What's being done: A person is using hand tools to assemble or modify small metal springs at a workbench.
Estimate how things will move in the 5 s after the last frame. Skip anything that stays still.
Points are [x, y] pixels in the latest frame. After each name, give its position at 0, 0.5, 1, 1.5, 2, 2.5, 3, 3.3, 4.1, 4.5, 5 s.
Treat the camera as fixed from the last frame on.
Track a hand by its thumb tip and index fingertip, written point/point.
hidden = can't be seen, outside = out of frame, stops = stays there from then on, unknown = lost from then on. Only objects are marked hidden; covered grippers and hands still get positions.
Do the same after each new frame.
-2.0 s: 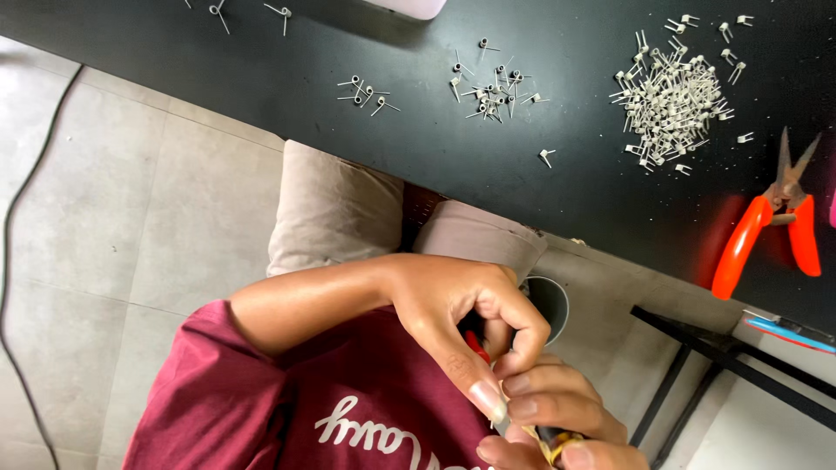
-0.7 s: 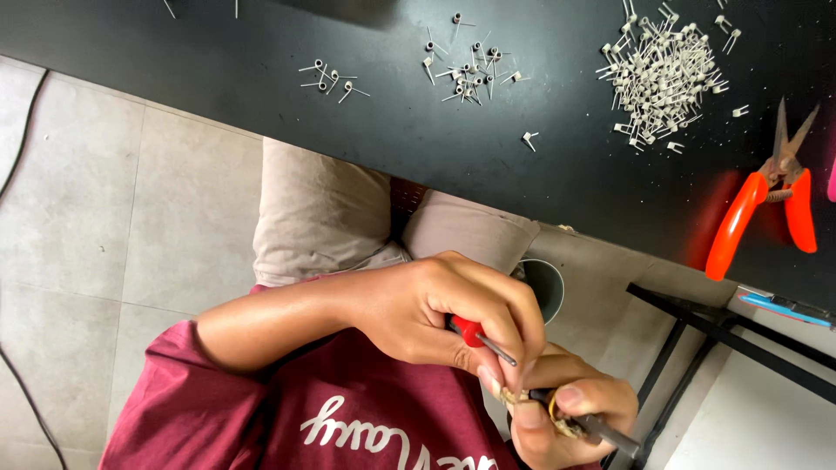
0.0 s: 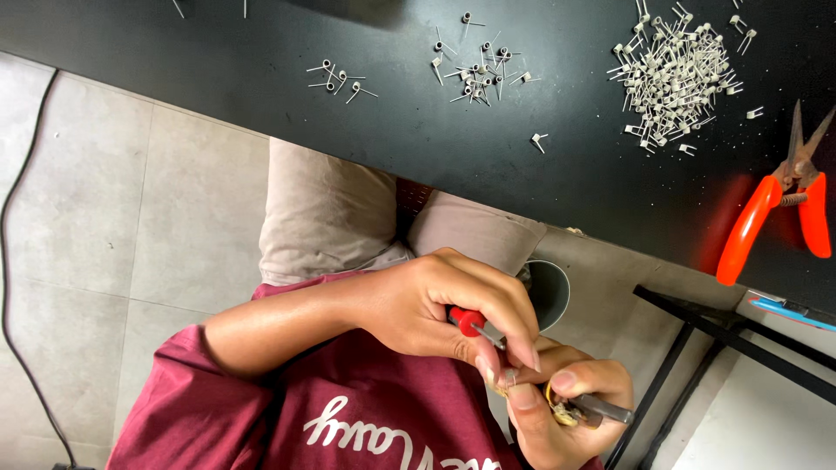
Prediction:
red-handled screwdriver: [470, 321] [469, 330] [474, 320] [451, 296] [502, 280] [578, 231] [619, 196] [617, 195] [630, 166] [534, 183] [502, 181]
pliers with yellow wrapped handles: [567, 405] [558, 394] [561, 390] [515, 324] [488, 285] stops
orange-handled snips: [793, 187] [793, 187] [793, 187] [793, 187] [793, 187] outside [607, 252] [607, 252] [630, 231] [775, 231] [792, 190]
small metal spring: [511, 377] hidden hidden hidden [580, 299] [656, 245] [704, 198] [704, 197] [721, 166] [658, 167] [594, 168]
left hand: [495, 373]/[532, 359] [496, 377]/[513, 372] [502, 358]/[513, 359] [514, 282]/[516, 301] [573, 275]/[572, 288] [655, 224]/[654, 239] [691, 173]/[706, 195] [692, 175]/[702, 191] [710, 151]/[723, 170] [503, 177]/[537, 191] [544, 163]/[568, 136]
right hand: [526, 393]/[564, 386] [534, 398]/[559, 375] [514, 381]/[557, 370] [455, 289]/[489, 270] [823, 234]/outside [835, 295]/outside [616, 305]/[654, 248] [615, 305]/[651, 247] [659, 282]/[681, 215] [758, 244]/outside [760, 224]/[762, 186]

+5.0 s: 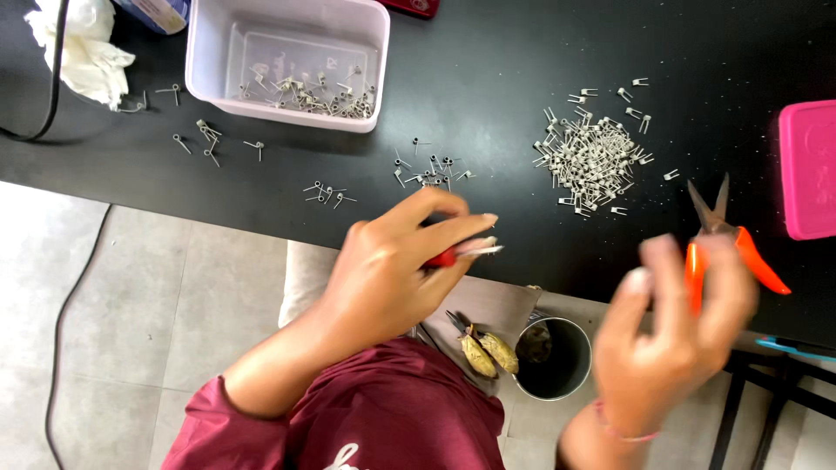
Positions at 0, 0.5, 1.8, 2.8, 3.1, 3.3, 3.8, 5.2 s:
red-handled screwdriver: [444, 258] [400, 307] [405, 286] [411, 289] [437, 309] [441, 325] [445, 344] [473, 303]
pliers with yellow wrapped handles: [481, 345] [481, 345] [481, 345] [481, 345] [481, 345] [481, 345] hidden [529, 360]
small metal spring: [522, 240] [492, 243] [492, 243] hidden hidden hidden hidden hidden
small metal spring: [483, 216] [483, 216] [483, 216] [492, 292] [495, 317] [502, 336] [505, 359] [502, 307]
left hand: [475, 242]/[487, 221] [436, 293]/[448, 280] [437, 275]/[457, 264] [445, 286]/[460, 268] [448, 313]/[460, 302] [453, 330]/[465, 321] [467, 351]/[473, 344] [481, 298]/[483, 316]
right hand: [652, 273]/[653, 242] [514, 273]/[502, 259] [495, 250]/[502, 226] [493, 246]/[487, 246] [503, 321]/[494, 315] [512, 340]/[505, 330] [518, 360]/[510, 353] [537, 381]/[555, 354]

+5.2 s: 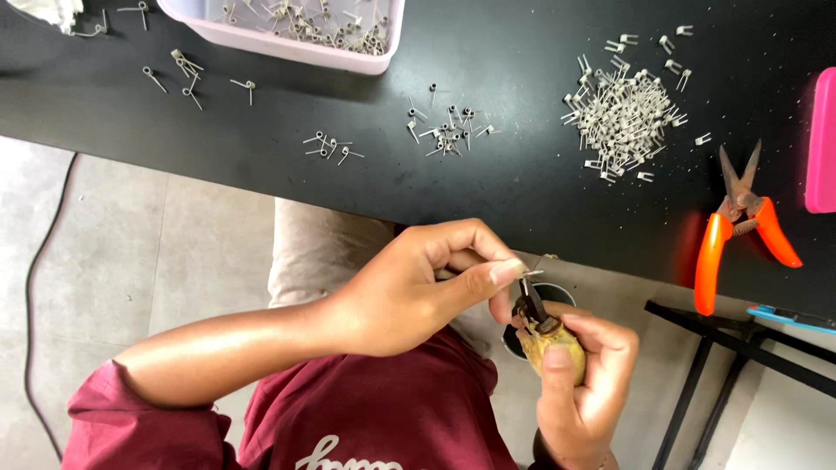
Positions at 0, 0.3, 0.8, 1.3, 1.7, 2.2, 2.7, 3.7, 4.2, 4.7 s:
red-handled screwdriver: [503, 274] [499, 270] [497, 271] [475, 280] [455, 288] [478, 290] [489, 294] [487, 292] [473, 292] [498, 279]
pliers with yellow wrapped handles: [545, 330] [546, 332] [539, 330] [529, 335] [531, 341] [528, 342] [531, 346] [532, 348] stops
small metal spring: [525, 277] [524, 270] [521, 271] [513, 264] [513, 285] [516, 287] [522, 293] [522, 294] [530, 297] [528, 279]
left hand: [514, 268]/[511, 287] [510, 271]/[516, 270] [506, 271]/[509, 275] [476, 279]/[507, 256] [489, 292]/[501, 289] [487, 290]/[503, 292] [494, 295]/[504, 301] [493, 293]/[504, 299] [498, 297]/[522, 288] [510, 275]/[518, 258]
right hand: [556, 353]/[573, 325] [553, 351]/[569, 334] [538, 342]/[559, 346] [525, 351]/[552, 346] [541, 360]/[563, 341] [535, 356]/[550, 347] [542, 366]/[560, 351] [543, 365]/[556, 351] [536, 369]/[568, 364] [532, 364]/[558, 370]

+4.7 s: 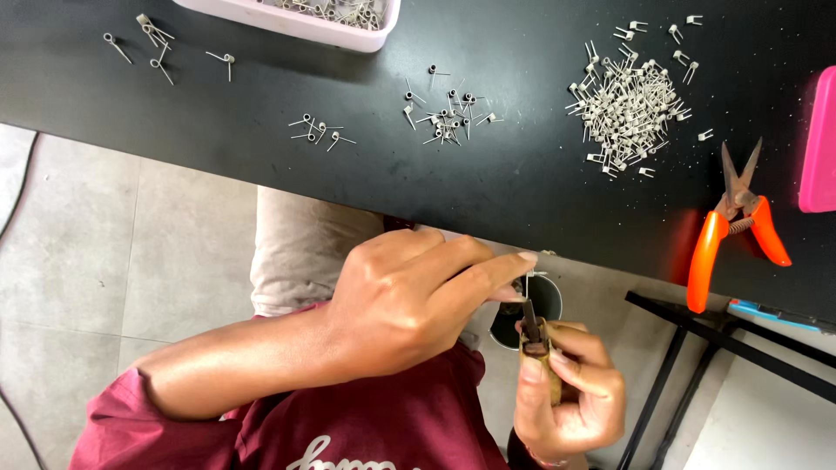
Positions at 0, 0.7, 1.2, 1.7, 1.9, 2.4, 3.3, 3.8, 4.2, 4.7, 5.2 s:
red-handled screwdriver: [503, 277] [472, 287] [487, 288] [484, 309] [483, 306] [496, 308] [493, 320] [482, 329] [507, 338] [483, 338] [508, 355]
pliers with yellow wrapped handles: [536, 349] [536, 363] [532, 357] [541, 358] [541, 361] [540, 354] [542, 369] [542, 377] [541, 376] [544, 381] [543, 388]
small metal spring: [529, 275] [524, 294] [514, 287] [527, 311] [531, 315] [524, 313] [531, 328] [535, 337] [530, 338] [532, 344] [533, 356]
left hand: [516, 274]/[524, 255] [504, 301]/[522, 274] [482, 283]/[506, 276] [504, 330]/[509, 292] [512, 324]/[516, 304] [488, 296]/[518, 314] [512, 339]/[513, 310] [491, 325]/[523, 318] [482, 328]/[519, 327] [503, 359]/[516, 317] [519, 375]/[511, 336]
right hand: [530, 362]/[556, 369] [533, 381]/[557, 378] [529, 366]/[554, 373] [540, 370]/[565, 366] [542, 378]/[565, 370] [540, 371]/[562, 360] [544, 391]/[565, 379] [543, 402]/[564, 385] [540, 398]/[564, 386] [546, 401]/[563, 387] [546, 407]/[565, 394]

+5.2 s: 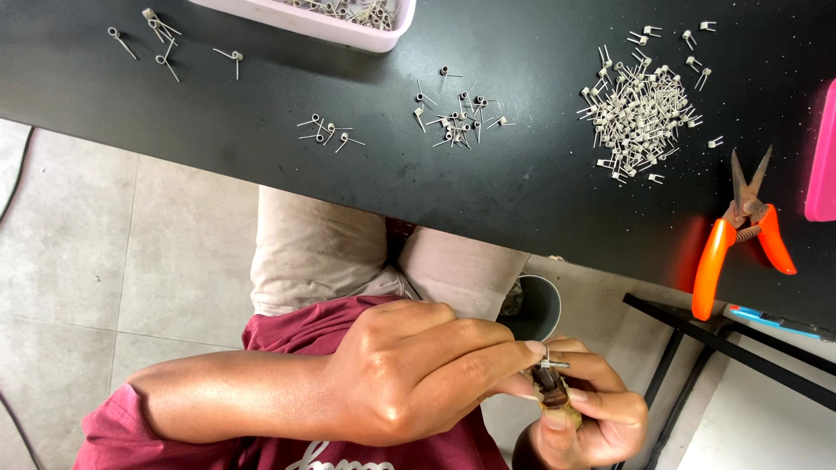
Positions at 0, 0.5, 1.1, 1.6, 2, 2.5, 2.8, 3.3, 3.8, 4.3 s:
red-handled screwdriver: [525, 364] [523, 362] [354, 233] [208, 121] [238, 87] [205, 158] [282, 243] [364, 282] [385, 286] [391, 286]
pliers with yellow wrapped handles: [553, 394] [551, 394] [447, 313] [460, 321] stops
small metal spring: [545, 363] [544, 360] [275, 164] [207, 30] stops
small metal spring: hidden hidden hidden hidden hidden hidden [515, 161] [509, 164] [500, 168] [498, 165]
left hand: [536, 385]/[528, 345] [530, 366]/[537, 341] [231, 179]/[253, 162] [210, 126]/[205, 68] [241, 44]/[254, 57] [246, 101]/[243, 80] [338, 217]/[332, 195] [393, 262]/[408, 254] [412, 269]/[426, 263] [415, 269]/[433, 263]
right hand: [556, 414]/[575, 401] [555, 414]/[572, 398] [437, 324]/[445, 310] [501, 317]/[496, 321] [532, 152]/[522, 138] [550, 130]/[494, 92] [577, 180]/[525, 150] [523, 166]/[523, 167] [509, 167]/[513, 171] [507, 165]/[505, 162]

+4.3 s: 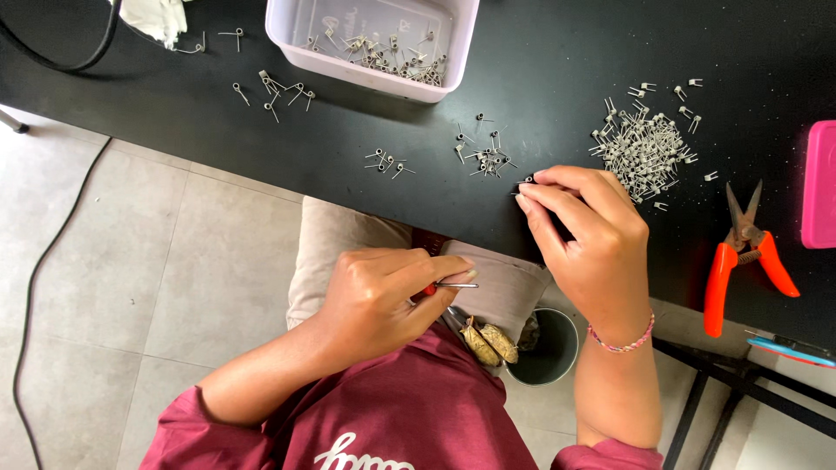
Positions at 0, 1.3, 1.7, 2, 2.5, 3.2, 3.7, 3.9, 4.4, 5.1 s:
red-handled screwdriver: [430, 289] [492, 334] [506, 321] [508, 288] [508, 295] [508, 297] [511, 289] [521, 286] [508, 306] [529, 302]
pliers with yellow wrapped handles: [482, 338] [482, 338] [482, 338] [483, 340] [546, 359] [577, 345] [567, 355] [561, 355] [565, 360] [566, 350]
small metal spring: [519, 191] [553, 346] [548, 335] [558, 293] [566, 297] [564, 297] [551, 287] [547, 283] [556, 305] [558, 297]
left hand: [449, 276]/[466, 269] [523, 342]/[525, 333] [548, 336]/[537, 318] [550, 288]/[546, 300] [555, 291]/[554, 302] [558, 293]/[558, 299] [518, 277]/[556, 286] [529, 288]/[539, 269] [546, 308]/[558, 302] [543, 305]/[558, 301]
right hand: [526, 191]/[524, 189] [562, 351]/[550, 340] [561, 342]/[544, 322] [473, 334]/[474, 321] [558, 370]/[546, 330] [576, 359]/[593, 358] [566, 364]/[584, 365] [562, 370]/[579, 365] [575, 377]/[589, 363] [565, 363]/[584, 361]

